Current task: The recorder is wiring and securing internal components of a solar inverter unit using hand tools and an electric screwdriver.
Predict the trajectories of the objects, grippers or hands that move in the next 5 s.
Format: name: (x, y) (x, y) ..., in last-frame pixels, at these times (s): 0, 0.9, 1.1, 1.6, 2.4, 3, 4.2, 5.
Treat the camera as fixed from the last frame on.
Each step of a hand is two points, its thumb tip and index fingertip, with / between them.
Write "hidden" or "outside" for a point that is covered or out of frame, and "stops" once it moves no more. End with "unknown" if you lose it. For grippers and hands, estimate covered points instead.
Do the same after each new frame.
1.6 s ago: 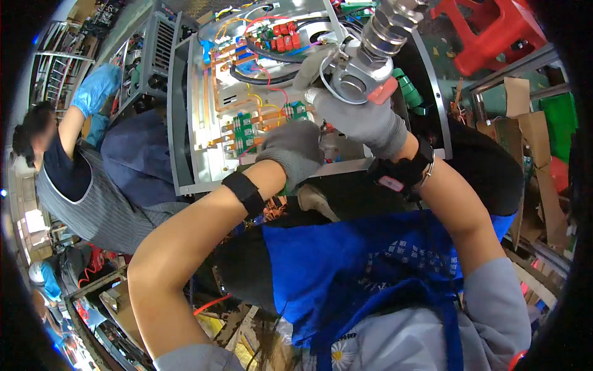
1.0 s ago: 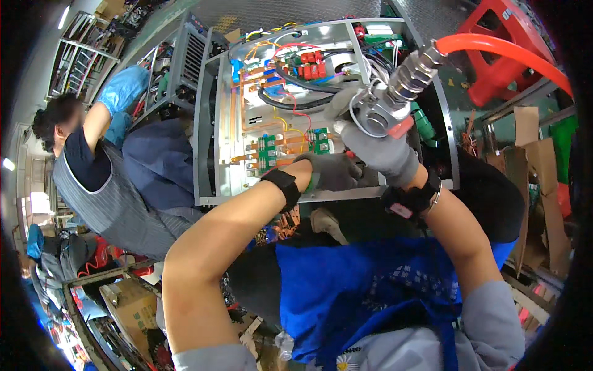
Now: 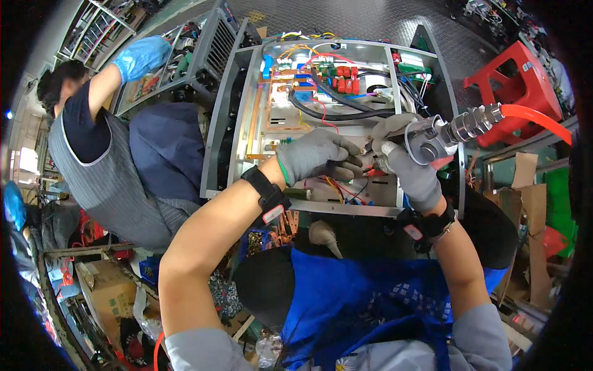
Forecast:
pneumatic screwdriver with orange hose: (414, 144) (413, 148) (411, 151) (418, 150) (423, 134) (435, 124) (412, 141) (415, 142)
left hand: (351, 146)/(358, 154) (360, 155)/(368, 153) (368, 154)/(372, 153) (368, 149)/(370, 160) (236, 258)/(238, 256) (255, 228)/(253, 227) (247, 249)/(242, 241) (360, 161)/(370, 153)
right hand: (384, 147)/(382, 135) (380, 153)/(383, 139) (376, 160)/(376, 148) (382, 152)/(383, 141) (401, 128)/(390, 116) (419, 121)/(419, 109) (385, 146)/(377, 129) (378, 148)/(381, 142)

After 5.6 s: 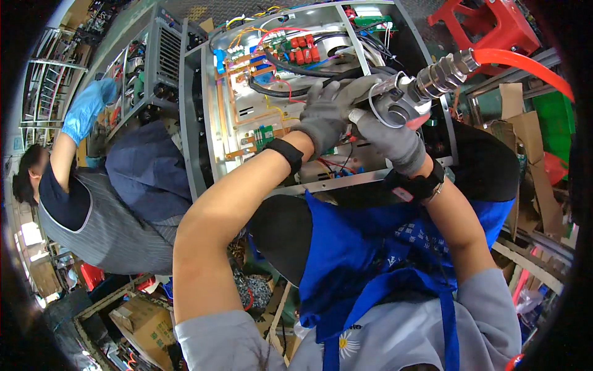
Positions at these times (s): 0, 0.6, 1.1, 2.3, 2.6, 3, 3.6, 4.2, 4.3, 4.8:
pneumatic screwdriver with orange hose: (389, 103) (387, 103) (386, 102) (391, 109) (388, 109) (389, 110) (384, 111) (365, 108) (353, 111) (350, 112)
left hand: (344, 119)/(361, 89) (341, 133)/(354, 103) (334, 137)/(345, 123) (366, 127)/(374, 120) (362, 126)/(372, 122) (366, 119)/(377, 116) (378, 109)/(389, 107) (376, 94)/(388, 96) (374, 94)/(387, 95) (378, 90)/(393, 91)
right hand: (348, 116)/(349, 102) (350, 115)/(349, 102) (350, 114)/(349, 101) (355, 120)/(354, 104) (352, 121)/(352, 105) (354, 119)/(355, 103) (354, 119)/(349, 106) (334, 122)/(331, 106) (326, 129)/(320, 111) (320, 135)/(317, 124)

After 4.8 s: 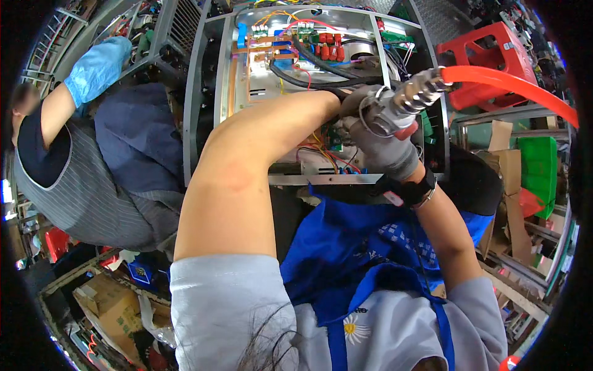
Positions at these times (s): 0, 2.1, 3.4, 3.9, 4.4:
pneumatic screwdriver with orange hose: (380, 115) (455, 82) (393, 64) (389, 70) (562, 165)
left hand: (395, 101)/(406, 106) (335, 141)/(330, 132) (399, 234)/(400, 224) (407, 237)/(408, 226) (408, 226)/(397, 218)
right hand: (347, 129)/(347, 118) (423, 74)/(413, 63) (365, 73)/(364, 64) (366, 78)/(358, 72) unknown

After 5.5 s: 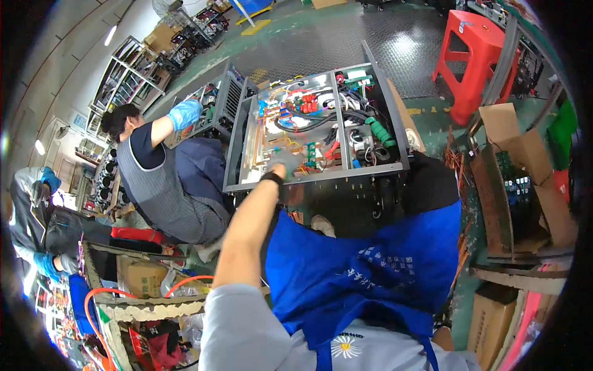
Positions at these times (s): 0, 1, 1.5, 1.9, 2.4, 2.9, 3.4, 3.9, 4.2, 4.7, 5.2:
open metal solar inverter chassis: (315, 125) (315, 125) (315, 125) (315, 125) (315, 125) (315, 125) (315, 125) (315, 125) (306, 134) (324, 140) (324, 136)
left hand: (306, 152)/(296, 157) (269, 126)/(274, 130) (341, 150)/(340, 152) (328, 152)/(317, 147) (260, 185)/(265, 185) (254, 184)/(264, 190) (242, 186)/(250, 189) (255, 188)/(264, 193) (253, 147)/(236, 146) (259, 142)/(257, 150) (261, 146)/(255, 152)
right hand: (470, 280)/(466, 279) (375, 116)/(375, 116) (319, 125)/(328, 127) (325, 145)/(328, 144) (335, 146)/(344, 149) (274, 168)/(282, 175) (351, 133)/(356, 141) (287, 150)/(295, 154) (277, 101)/(276, 89) (266, 97)/(270, 90) (267, 99)/(276, 91)

